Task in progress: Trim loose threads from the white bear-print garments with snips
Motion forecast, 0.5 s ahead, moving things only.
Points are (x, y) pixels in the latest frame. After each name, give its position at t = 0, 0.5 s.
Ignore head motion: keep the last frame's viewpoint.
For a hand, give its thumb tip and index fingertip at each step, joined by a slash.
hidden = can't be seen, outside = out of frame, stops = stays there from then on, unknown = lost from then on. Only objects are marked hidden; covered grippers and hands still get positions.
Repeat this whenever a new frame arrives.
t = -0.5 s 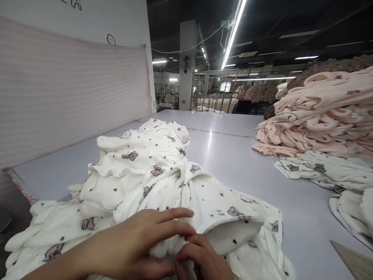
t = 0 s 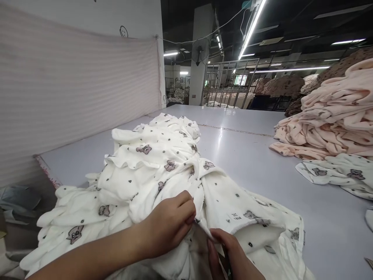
left hand: (186, 220)/(188, 225) (190, 224)/(202, 220)

